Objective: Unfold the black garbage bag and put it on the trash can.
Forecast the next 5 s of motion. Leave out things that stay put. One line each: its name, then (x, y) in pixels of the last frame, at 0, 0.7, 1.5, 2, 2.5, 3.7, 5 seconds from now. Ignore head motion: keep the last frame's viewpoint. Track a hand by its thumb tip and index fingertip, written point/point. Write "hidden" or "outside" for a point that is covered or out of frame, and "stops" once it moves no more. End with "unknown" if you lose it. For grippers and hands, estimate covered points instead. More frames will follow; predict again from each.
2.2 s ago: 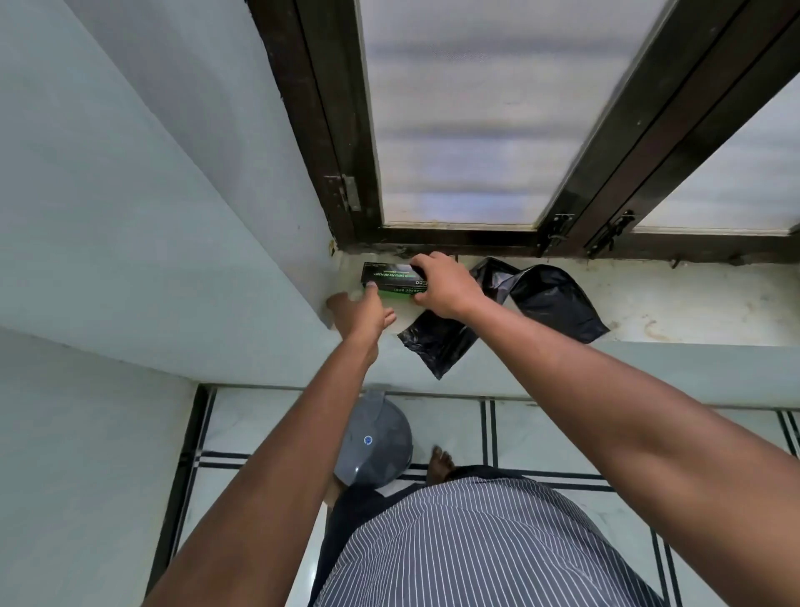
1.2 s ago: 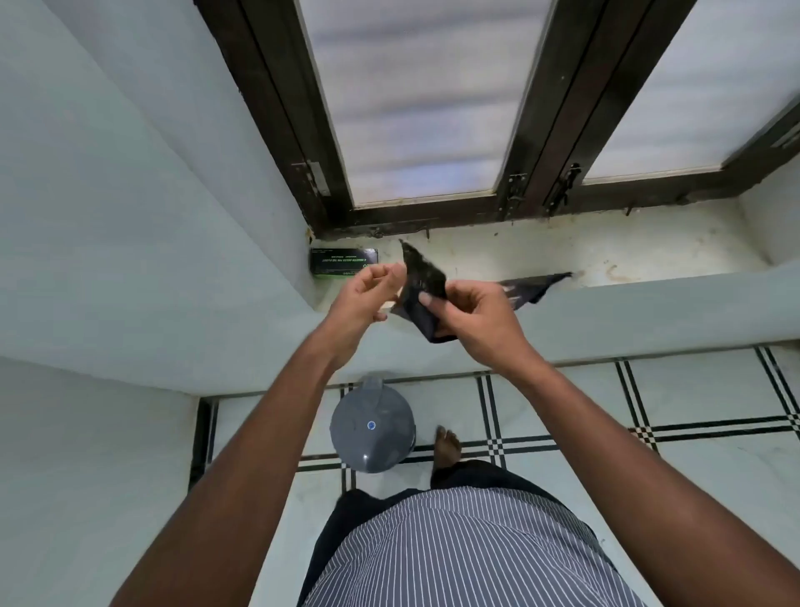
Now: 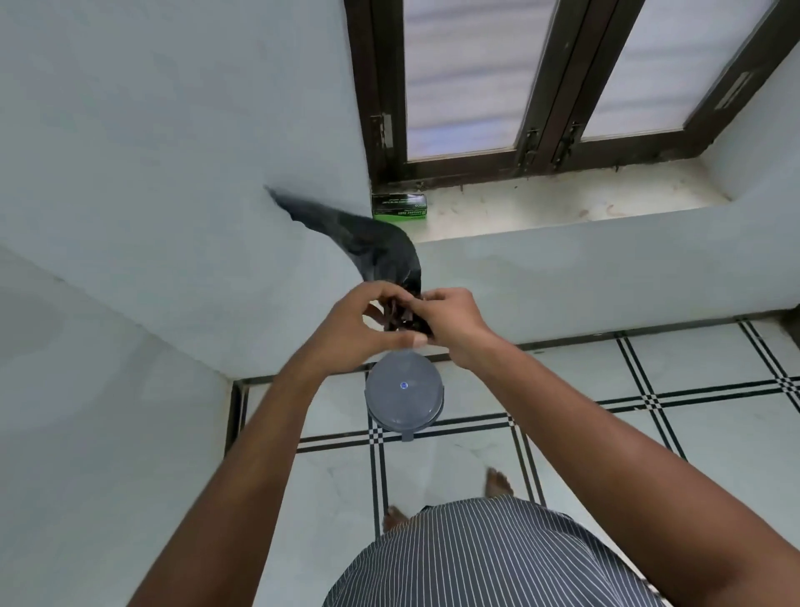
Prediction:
black garbage bag: (379, 253) (514, 267) (424, 350) (403, 311) (357, 304) (384, 264) (411, 279)
left hand: (418, 336)/(410, 297) (427, 293)/(430, 296) (412, 298)/(407, 293) (358, 271)/(372, 268) (341, 242)/(343, 245) (385, 305)/(346, 266) (343, 220)/(345, 218)
right hand: (397, 297)/(404, 312) (446, 287)/(442, 287) (444, 312)/(434, 322) (415, 308)/(412, 311) (354, 304)/(367, 326) (399, 320)/(394, 328) (471, 326)/(448, 318)

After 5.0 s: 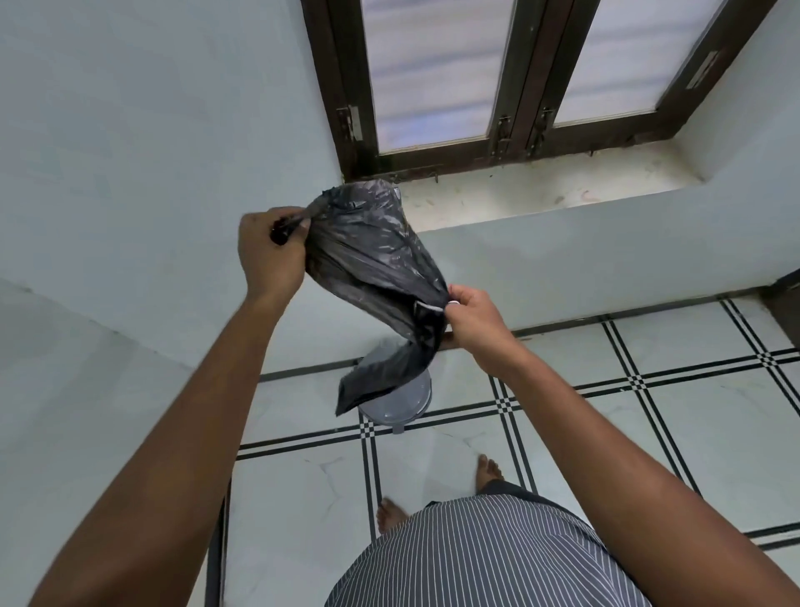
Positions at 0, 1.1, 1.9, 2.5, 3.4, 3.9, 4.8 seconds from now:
black garbage bag: (381, 275) (401, 249) (394, 295) (408, 308) (366, 396) (375, 377) (363, 301)
left hand: (304, 219)/(308, 216) (343, 299)/(365, 301) (350, 252)/(373, 298) (323, 338)/(339, 339) (339, 345)/(353, 346) (315, 364)/(307, 366) (276, 310)/(267, 272)
right hand: (441, 321)/(418, 314) (438, 271)/(419, 282) (381, 305)/(402, 308) (454, 300)/(440, 294) (353, 380)/(393, 322) (407, 327)/(436, 342) (448, 257)/(442, 228)

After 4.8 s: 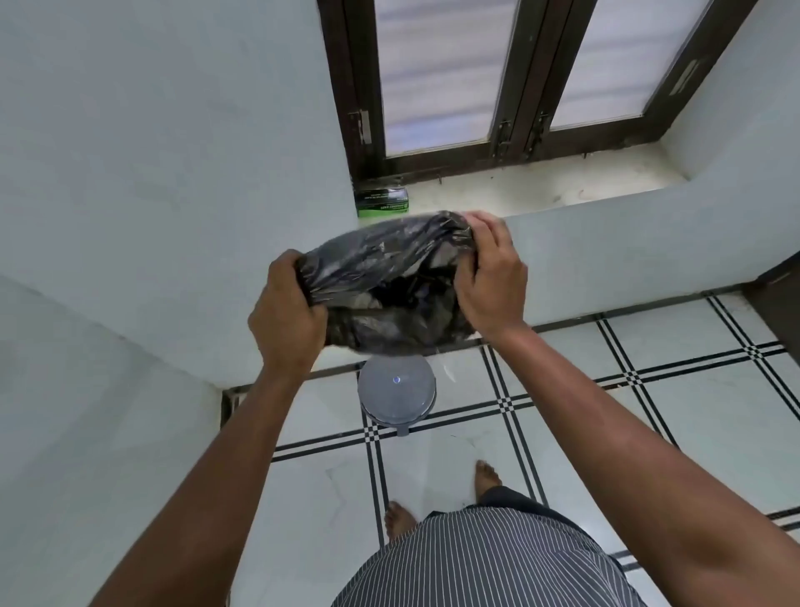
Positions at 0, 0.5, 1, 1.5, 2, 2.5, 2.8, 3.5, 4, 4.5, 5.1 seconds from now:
black garbage bag: (390, 285) (399, 322) (427, 358) (424, 358) (483, 372) (489, 383) (470, 413) (400, 352) (389, 350) (394, 381) (390, 364)
left hand: (307, 296)/(299, 259) (308, 323)/(299, 284) (328, 333)/(332, 340) (373, 394)/(367, 399) (393, 337)/(402, 342) (400, 349)/(407, 357) (420, 385)/(422, 396) (357, 353)/(362, 352) (365, 359)/(362, 357) (385, 388)/(384, 392) (361, 363)/(368, 363)
right hand: (470, 242)/(463, 216) (477, 267)/(471, 232) (476, 308)/(467, 314) (505, 370)/(502, 383) (523, 317)/(511, 321) (522, 323)/(506, 328) (497, 359)/(484, 370) (440, 328)/(431, 336) (417, 339)/(415, 350) (405, 367)/(404, 378) (418, 355)/(417, 360)

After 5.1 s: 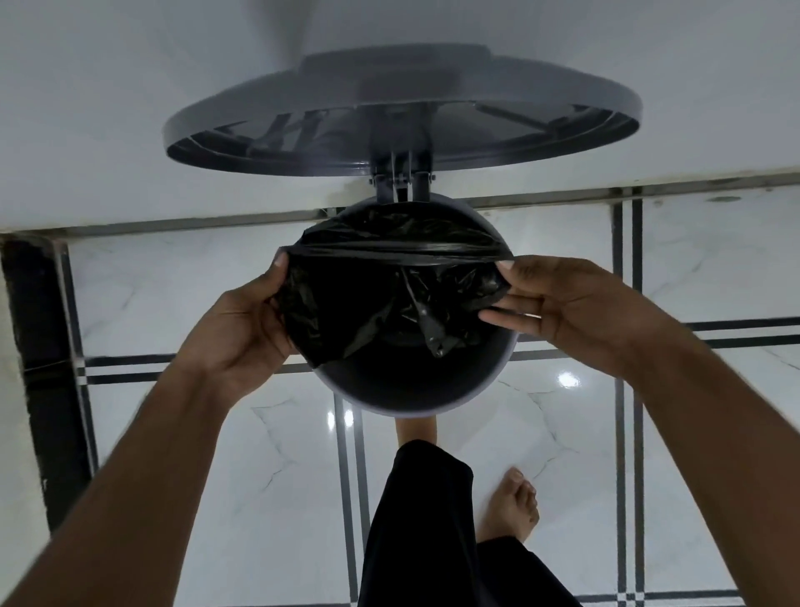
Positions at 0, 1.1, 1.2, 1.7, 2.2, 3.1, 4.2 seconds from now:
black garbage bag: (394, 282) (404, 250) (404, 255) (404, 273) (403, 285) (406, 304) (401, 306)
left hand: (291, 263)/(319, 258) (307, 194)/(314, 209) (316, 211)/(320, 224) (297, 283)/(269, 336) (276, 366)/(292, 345) (317, 385)/(317, 376) (277, 266)/(311, 278)
right hand: (503, 270)/(489, 277) (517, 174)/(504, 196) (501, 196)/(503, 222) (525, 283)/(530, 320) (526, 337)/(511, 333) (504, 366)/(500, 370) (482, 301)/(514, 279)

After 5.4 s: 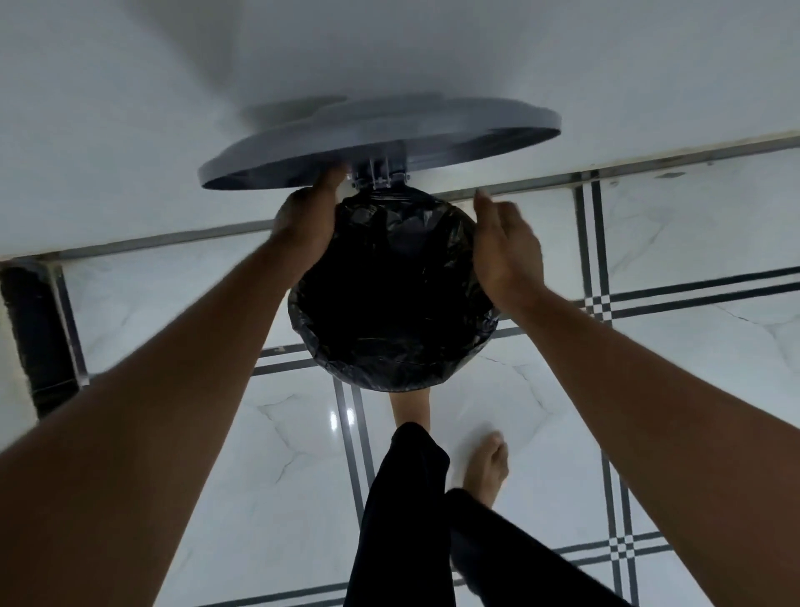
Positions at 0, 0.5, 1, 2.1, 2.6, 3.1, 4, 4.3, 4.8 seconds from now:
left hand: (354, 155)/(351, 204) (412, 331)/(401, 338) (420, 289)/(387, 275) (405, 275)/(390, 280) (415, 294)/(374, 274) (366, 367)/(339, 388) (308, 360)/(333, 363) (285, 304)/(284, 319) (273, 232)/(283, 251)
right hand: (483, 188)/(473, 214) (498, 258)/(479, 274) (496, 268)/(490, 310) (493, 260)/(500, 306) (495, 262)/(501, 306) (518, 309)/(500, 331) (500, 280)/(493, 302) (486, 250)/(481, 256) (473, 190)/(463, 215)

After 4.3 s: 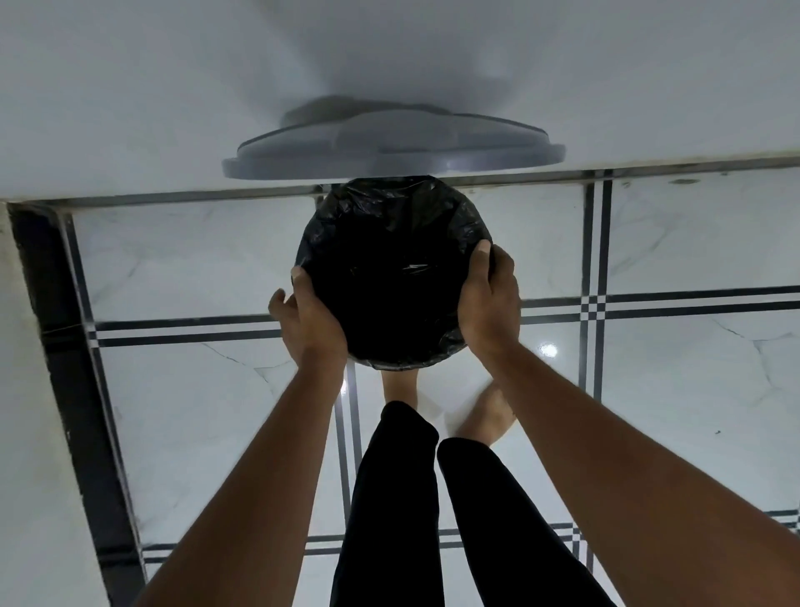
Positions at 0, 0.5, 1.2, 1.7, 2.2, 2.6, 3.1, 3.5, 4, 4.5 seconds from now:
left hand: (291, 275)/(288, 289) (285, 204)/(292, 223) (334, 170)/(333, 196) (331, 176)/(339, 196) (300, 200)/(321, 227) (283, 280)/(326, 286) (266, 319)/(325, 320) (289, 333)/(339, 339) (298, 318)/(321, 319) (269, 257)/(292, 270)
right hand: (488, 243)/(484, 247) (482, 183)/(470, 206) (471, 180)/(457, 203) (462, 174)/(448, 204) (488, 195)/(477, 213) (510, 271)/(479, 278) (518, 295)/(465, 318) (526, 296)/(472, 315) (520, 279)/(471, 294) (508, 257)/(482, 267)

